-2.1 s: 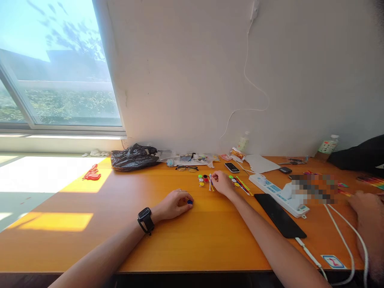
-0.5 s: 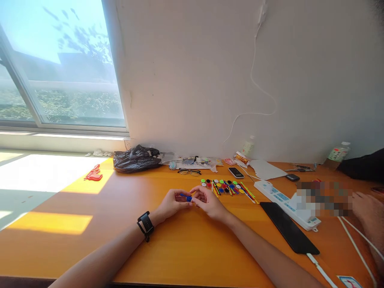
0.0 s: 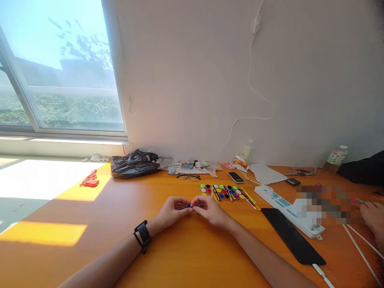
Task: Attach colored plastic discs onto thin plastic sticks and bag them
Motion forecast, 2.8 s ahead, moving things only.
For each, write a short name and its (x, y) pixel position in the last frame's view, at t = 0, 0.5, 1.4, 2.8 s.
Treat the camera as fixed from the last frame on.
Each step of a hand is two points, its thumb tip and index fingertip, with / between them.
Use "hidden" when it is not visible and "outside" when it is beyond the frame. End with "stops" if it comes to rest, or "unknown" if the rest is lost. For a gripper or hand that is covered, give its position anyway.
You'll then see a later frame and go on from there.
right hand: (192, 208)/(191, 208) (200, 197)/(198, 198) (208, 182)/(200, 175) (201, 177)/(196, 168)

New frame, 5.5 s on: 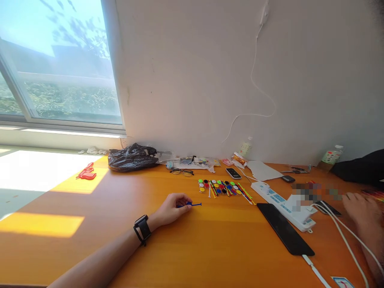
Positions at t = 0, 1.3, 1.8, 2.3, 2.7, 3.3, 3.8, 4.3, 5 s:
blue plastic disc: (189, 203) (189, 204) (188, 202) (185, 194) (188, 194) (184, 190) stops
blue plastic stick: (193, 205) (192, 205) (191, 203) (187, 194) (188, 197) (185, 191) stops
left hand: (193, 207)/(192, 207) (193, 207)/(193, 208) (191, 204)/(191, 203) (188, 197)/(188, 194) (184, 196)/(189, 192) (185, 191)/(184, 189) stops

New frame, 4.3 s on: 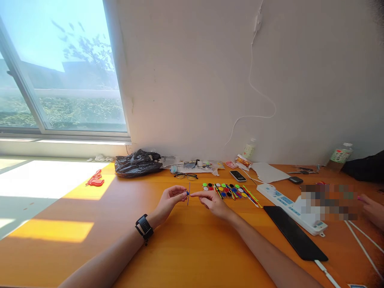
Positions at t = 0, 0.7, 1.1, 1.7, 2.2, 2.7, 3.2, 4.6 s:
blue plastic disc: (188, 194) (188, 194) (187, 195) (188, 200) (190, 204) (178, 200) (177, 200) hidden
blue plastic stick: (189, 194) (189, 196) (188, 195) (189, 200) (192, 205) (180, 198) (178, 197) (176, 195)
yellow plastic disc: (206, 193) (206, 193) (206, 193) (206, 193) (206, 193) (206, 193) (196, 201) (191, 205)
yellow plastic stick: (218, 193) (218, 193) (218, 193) (218, 193) (218, 193) (218, 193) (218, 193) (217, 185)
left hand: (190, 194)/(189, 192) (190, 194)/(189, 194) (190, 194)/(190, 194) (193, 199)/(191, 202) (193, 204)/(189, 204) (182, 201)/(179, 203) (178, 200)/(180, 197) (193, 208)/(195, 204)
right hand: (198, 198)/(190, 197) (198, 199)/(190, 196) (198, 201)/(189, 197) (193, 205)/(186, 198) (193, 206)/(188, 205) (208, 192)/(208, 194) (199, 205)/(197, 202) (219, 186)/(219, 189)

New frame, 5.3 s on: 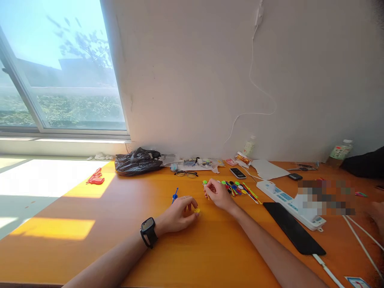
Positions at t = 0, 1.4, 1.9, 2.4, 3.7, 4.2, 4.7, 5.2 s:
yellow plastic disc: (197, 210) (189, 193) (190, 193) (190, 196) (191, 196) (188, 193) (186, 189) (174, 179)
yellow plastic stick: (208, 186) (198, 182) (194, 194) (192, 198) (190, 199) (189, 194) (188, 189) (174, 178)
left hand: (196, 214)/(196, 211) (193, 197)/(191, 192) (194, 198)/(191, 193) (195, 199)/(193, 197) (191, 196)/(194, 195) (190, 191)/(188, 193) (187, 187)/(187, 188) (167, 173)/(172, 177)
right hand: (206, 188)/(208, 190) (200, 186)/(201, 187) (194, 194)/(196, 197) (194, 197)/(194, 200) (197, 194)/(197, 198) (198, 192)/(196, 196) (200, 187)/(203, 199) (197, 192)/(200, 200)

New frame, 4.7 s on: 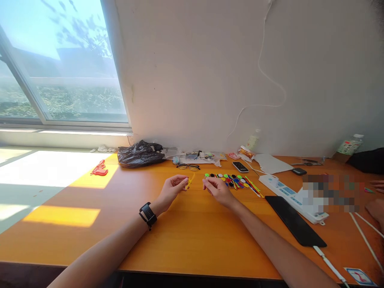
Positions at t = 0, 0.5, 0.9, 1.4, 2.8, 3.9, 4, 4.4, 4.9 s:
yellow plastic disc: (189, 182) (177, 171) (172, 180) hidden hidden (175, 184) stops
yellow plastic stick: (191, 182) (177, 171) (172, 180) hidden hidden (175, 183) stops
white plastic disc: hidden hidden hidden (208, 179) (208, 179) (207, 180) (206, 182) (199, 186) (196, 188)
white plastic stick: hidden hidden hidden (218, 184) (216, 174) (211, 179) (210, 181) (204, 186) (202, 184)
left hand: (190, 179)/(189, 181) (170, 165)/(175, 170) (177, 178)/(173, 180) (183, 181)/(180, 186) (185, 189)/(182, 189) (206, 223)/(213, 209) (204, 217)/(210, 206) (201, 211)/(205, 200) (198, 207)/(200, 199)
right hand: (203, 180)/(205, 191) (200, 185)/(202, 193) (206, 177)/(208, 186) (218, 170)/(219, 177) (218, 176)/(218, 178) (216, 181)/(211, 182) (215, 182)/(211, 183) (208, 187)/(204, 189) (207, 185)/(203, 187)

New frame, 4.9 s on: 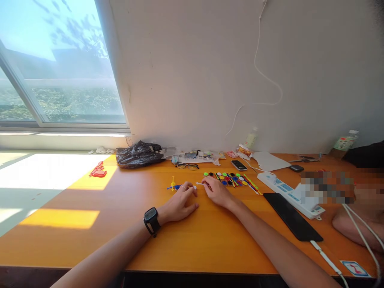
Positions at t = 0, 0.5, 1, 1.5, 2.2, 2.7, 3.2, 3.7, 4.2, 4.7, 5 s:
white plastic disc: (194, 187) (195, 196) (196, 205) (193, 197) (193, 196) (193, 195) (193, 195) (194, 197) (195, 195) (193, 191) (191, 187)
white plastic stick: (201, 183) (199, 181) (198, 184) (198, 182) (195, 197) (196, 196) (196, 196) (195, 198) (194, 200) (195, 192) (192, 187)
left hand: (197, 206)/(199, 198) (197, 204)/(200, 202) (199, 208)/(196, 203) (198, 201)/(196, 198) (196, 198)/(198, 197) (195, 197)/(197, 197) (194, 198)/(197, 197) (194, 199)/(198, 199) (194, 195)/(199, 196) (192, 193)/(193, 191) (190, 191)/(190, 189)
right hand: (205, 184)/(202, 185) (203, 184)/(200, 185) (205, 187)/(200, 182) (205, 186)/(202, 183) (199, 199)/(196, 200) (199, 198)/(197, 200) (200, 197)/(198, 198) (200, 198)/(198, 200) (203, 193)/(198, 194) (205, 194)/(200, 182) (208, 193)/(218, 206)

